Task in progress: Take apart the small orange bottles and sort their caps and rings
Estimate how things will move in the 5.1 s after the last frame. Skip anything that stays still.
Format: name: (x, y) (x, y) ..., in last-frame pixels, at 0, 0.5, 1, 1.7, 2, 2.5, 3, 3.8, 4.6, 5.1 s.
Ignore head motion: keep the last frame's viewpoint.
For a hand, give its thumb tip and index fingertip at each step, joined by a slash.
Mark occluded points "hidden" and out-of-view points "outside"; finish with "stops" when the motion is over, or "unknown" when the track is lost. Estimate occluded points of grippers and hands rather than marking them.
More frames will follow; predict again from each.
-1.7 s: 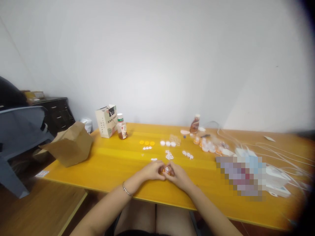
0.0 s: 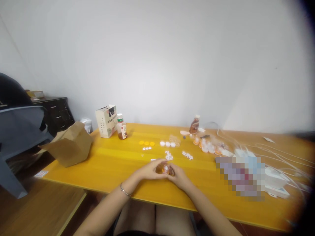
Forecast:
clear plastic cup cover: (166, 168) (166, 168) (166, 167) (162, 150) (166, 135) (167, 136) stops
small white plastic insert: (166, 168) (167, 169) (166, 168) (166, 169) (166, 168) (166, 169) (166, 168) (164, 160) (167, 154) (166, 158)
left hand: (167, 177)/(169, 163) (167, 172)/(170, 165) (168, 172)/(170, 166) (166, 152)/(165, 149) (166, 137)/(166, 132) (168, 137)/(168, 133) (166, 170)/(168, 167) (165, 162)/(165, 160) (167, 156)/(167, 154) (166, 160)/(168, 157)
right hand: (165, 173)/(167, 172) (167, 174)/(167, 172) (167, 174)/(167, 172) (165, 173)/(166, 171) (165, 173)/(166, 172) (165, 173)/(165, 171) (166, 173)/(164, 171) (165, 172)/(164, 168) (168, 157)/(166, 158) (167, 156)/(165, 159)

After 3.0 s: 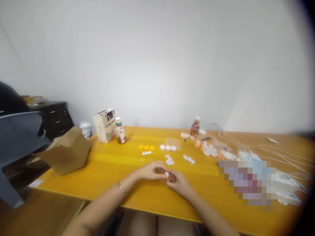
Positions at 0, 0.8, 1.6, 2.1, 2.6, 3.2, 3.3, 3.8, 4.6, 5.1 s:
small white plastic insert: (167, 174) (164, 165) (167, 159) (166, 163) (167, 164) (165, 163) (165, 163) (167, 163) (160, 158) (163, 160)
left hand: (166, 177)/(169, 173) (165, 167)/(166, 165) (167, 161)/(168, 159) (166, 166)/(168, 162) (167, 167)/(169, 163) (166, 167)/(167, 163) (166, 166)/(167, 162) (166, 165)/(168, 161) (161, 161)/(163, 157) (163, 162)/(167, 158)
right hand: (167, 179)/(165, 177) (166, 179)/(164, 174) (168, 162)/(166, 163) (167, 162)/(165, 164) (168, 162)/(166, 164) (167, 162)/(167, 164) (167, 162)/(167, 164) (168, 161)/(168, 162) (173, 159)/(173, 158) (172, 158)/(172, 158)

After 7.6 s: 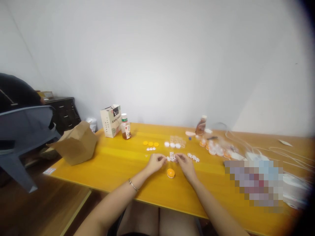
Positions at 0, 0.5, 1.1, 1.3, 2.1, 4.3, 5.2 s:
orange round cap: (170, 173) (170, 173) (170, 173) (170, 173) (171, 172) hidden (183, 146)
small white plastic insert: (168, 159) (169, 159) (169, 158) (181, 154) hidden hidden (200, 160)
left hand: (166, 158)/(167, 162) (166, 159)/(166, 163) (167, 160)/(167, 162) (166, 160)/(166, 163) (171, 179)/(170, 171) (170, 179)/(171, 172) (171, 175)/(172, 173)
right hand: (174, 155)/(173, 156) (175, 157)/(174, 156) (171, 160)/(170, 157) (184, 154)/(181, 151) (187, 154)/(189, 154) unknown

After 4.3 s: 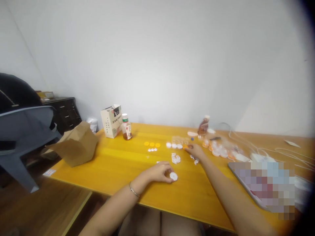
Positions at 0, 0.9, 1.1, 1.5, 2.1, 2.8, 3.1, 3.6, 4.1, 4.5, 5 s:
left hand: (173, 182)/(173, 174) (173, 178)/(175, 175) (173, 175)/(174, 175) (172, 175)/(172, 173) (156, 158)/(156, 159) (158, 162)/(160, 163) (160, 162)/(161, 162) (175, 178)/(176, 177) (174, 178)/(174, 177) (173, 173)/(172, 173) (159, 162)/(158, 163)

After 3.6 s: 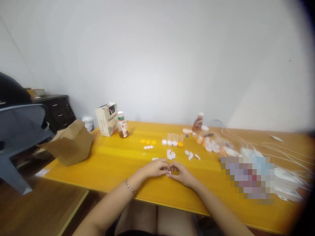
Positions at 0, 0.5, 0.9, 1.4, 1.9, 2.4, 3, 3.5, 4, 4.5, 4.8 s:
left hand: (170, 173)/(171, 172) (169, 173)/(169, 172) (168, 168)/(167, 169) (155, 159)/(153, 160) (157, 161)/(156, 161) (167, 169)/(165, 168) (166, 169)/(166, 169) (167, 170)/(166, 169) (167, 166)/(166, 167) (149, 151)/(149, 151) (144, 153)/(145, 155)

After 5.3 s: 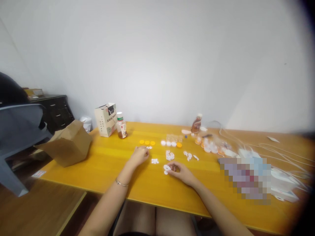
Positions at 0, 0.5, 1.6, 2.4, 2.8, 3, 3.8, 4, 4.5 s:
white round disc: (167, 168) (168, 165) (138, 142) stops
small white ring: (166, 172) (166, 172) (166, 172) (167, 172) (168, 174) (168, 173) (141, 148) stops
small clear bottle with white parts: (208, 148) (208, 148) (208, 148) (208, 148) (207, 146) (206, 146) (178, 168) (169, 166) (170, 167)
left hand: (148, 154)/(148, 156) (165, 166)/(166, 165) (137, 143)/(137, 144) (168, 175)/(169, 173) (168, 175)/(169, 174) (168, 173)/(168, 173) (141, 147)/(141, 147) (142, 148)/(142, 148) (158, 160)/(157, 154)
right hand: (168, 170)/(167, 167) (169, 167)/(167, 163) (170, 165)/(169, 165) (210, 149)/(214, 146) unknown

